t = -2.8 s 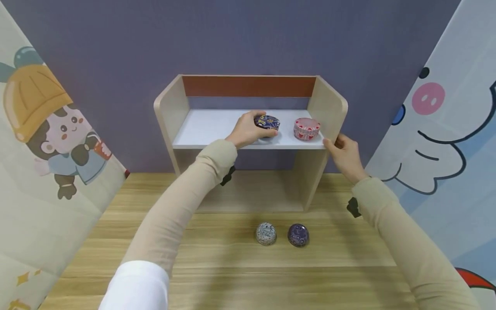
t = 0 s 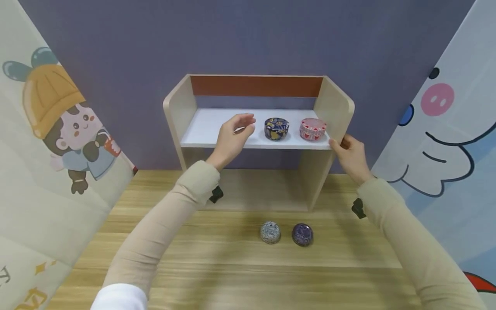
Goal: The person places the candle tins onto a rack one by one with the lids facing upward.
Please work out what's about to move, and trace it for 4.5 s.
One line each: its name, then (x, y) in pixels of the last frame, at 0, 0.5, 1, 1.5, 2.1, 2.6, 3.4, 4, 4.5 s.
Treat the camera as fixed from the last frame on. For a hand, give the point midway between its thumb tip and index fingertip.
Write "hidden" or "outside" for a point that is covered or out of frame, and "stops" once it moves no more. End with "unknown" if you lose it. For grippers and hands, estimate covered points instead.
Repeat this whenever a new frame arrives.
left hand: (256, 119) (264, 148) (269, 172) (278, 199) (278, 219) (276, 230) (275, 237) (275, 239) (278, 241)

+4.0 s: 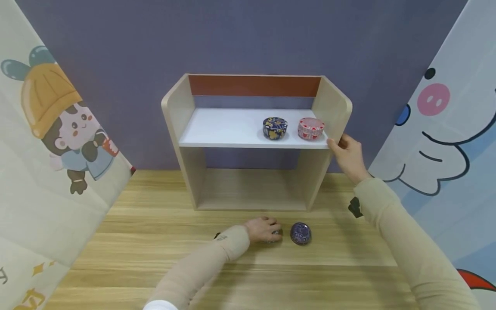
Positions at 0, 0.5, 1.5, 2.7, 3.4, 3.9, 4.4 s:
grey and white patterned candle tin: (272, 233) (272, 233) (272, 230) (264, 213) (265, 210) (263, 210) (260, 207)
left hand: (274, 238) (277, 240) (273, 228) (271, 216) (270, 213) stops

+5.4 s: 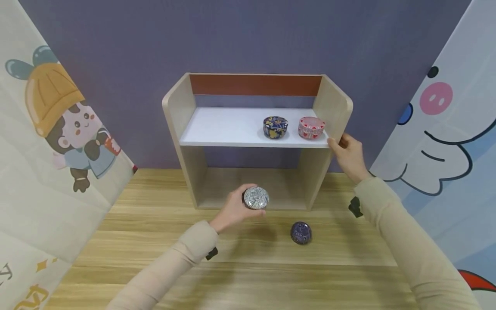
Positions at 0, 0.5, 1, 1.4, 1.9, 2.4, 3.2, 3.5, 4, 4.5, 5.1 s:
grey and white patterned candle tin: (256, 198) (250, 189) (244, 173) (245, 161) (241, 145) (236, 129) (237, 122) stops
left hand: (264, 201) (258, 191) (252, 173) (253, 161) (250, 144) (243, 128) (244, 120) stops

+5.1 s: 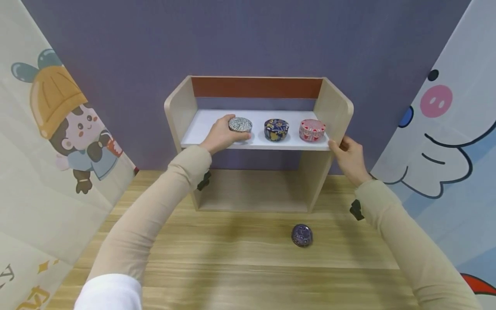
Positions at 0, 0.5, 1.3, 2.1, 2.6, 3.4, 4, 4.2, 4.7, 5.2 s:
left hand: (243, 124) (244, 123) (245, 124) (244, 120) (245, 105) (266, 137) (280, 181) (283, 188) (290, 211) (303, 234)

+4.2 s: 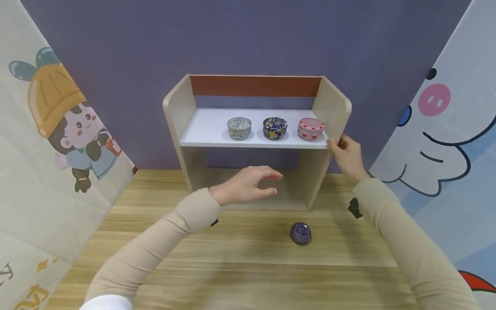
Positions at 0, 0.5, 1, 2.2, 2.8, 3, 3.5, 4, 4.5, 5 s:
purple patterned candle tin: (301, 233) (301, 233) (301, 233) (304, 234) (305, 234) (305, 233) (304, 233) (305, 227) (305, 221) (298, 212)
left hand: (282, 186) (288, 209) (301, 232) (309, 243) (308, 243) (308, 242) (306, 239) (308, 227) (307, 222) (308, 214)

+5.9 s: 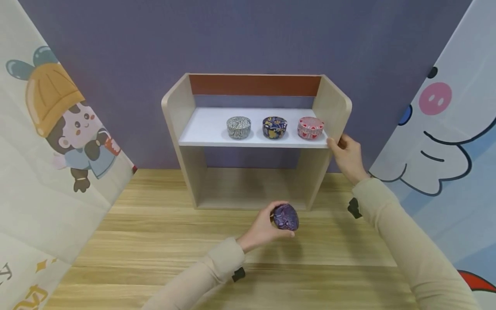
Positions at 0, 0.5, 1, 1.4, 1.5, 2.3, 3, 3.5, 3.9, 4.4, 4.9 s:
purple patterned candle tin: (285, 218) (280, 217) (276, 217) (274, 219) (273, 218) (254, 207) (228, 186) (214, 173) (205, 159) (200, 141) (199, 128)
left hand: (295, 220) (290, 220) (287, 220) (285, 221) (284, 221) (263, 208) (236, 186) (222, 173) (213, 157) (206, 138) (203, 125)

